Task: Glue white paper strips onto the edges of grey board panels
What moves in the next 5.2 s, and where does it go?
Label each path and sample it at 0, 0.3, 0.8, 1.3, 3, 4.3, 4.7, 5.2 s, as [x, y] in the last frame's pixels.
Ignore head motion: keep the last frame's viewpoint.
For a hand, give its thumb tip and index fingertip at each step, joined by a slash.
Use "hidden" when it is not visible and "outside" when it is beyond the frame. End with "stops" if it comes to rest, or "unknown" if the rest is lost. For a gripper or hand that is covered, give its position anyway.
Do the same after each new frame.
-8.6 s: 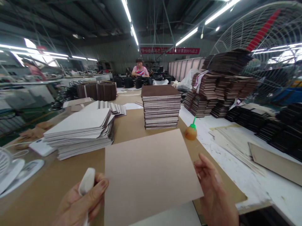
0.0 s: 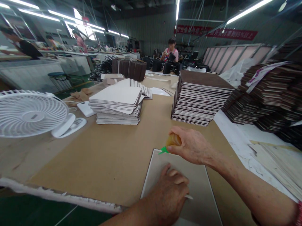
amber glue bottle with green nozzle: [173, 142] [180, 142] [182, 142] [176, 141] [191, 144] [202, 149] [220, 155] [231, 161]
left hand: [187, 199]/[188, 200] [188, 199]/[190, 201] [188, 198]/[191, 201] [186, 199]/[191, 201] [185, 197]/[184, 194] [184, 198]/[191, 201] [183, 197]/[192, 202] [181, 197]/[192, 201]
right hand: [170, 146]/[172, 138] [177, 147]/[179, 139] [180, 147]/[183, 140] [174, 147]/[177, 139] [192, 149]/[194, 143] [198, 152]/[201, 145] [216, 157]/[220, 152] [226, 160]/[228, 157]

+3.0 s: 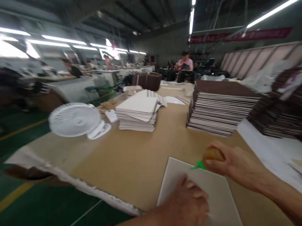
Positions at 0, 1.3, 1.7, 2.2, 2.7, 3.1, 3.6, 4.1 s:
amber glue bottle with green nozzle: [211, 157] [225, 164] [250, 174] [266, 183] [245, 176] [225, 168] [196, 157] [205, 160]
left hand: [207, 218]/[206, 215] [205, 219]/[215, 224] [205, 217]/[216, 225] [202, 217]/[216, 225] [203, 217]/[215, 225] [206, 220]/[215, 225] [210, 224]/[214, 225] [210, 222]/[214, 224]
right hand: [213, 163]/[215, 156] [220, 166]/[224, 159] [244, 175]/[248, 171] [258, 181]/[260, 178] [240, 175]/[242, 171] [221, 169]/[223, 165] [193, 160]/[195, 154] [203, 163]/[206, 158]

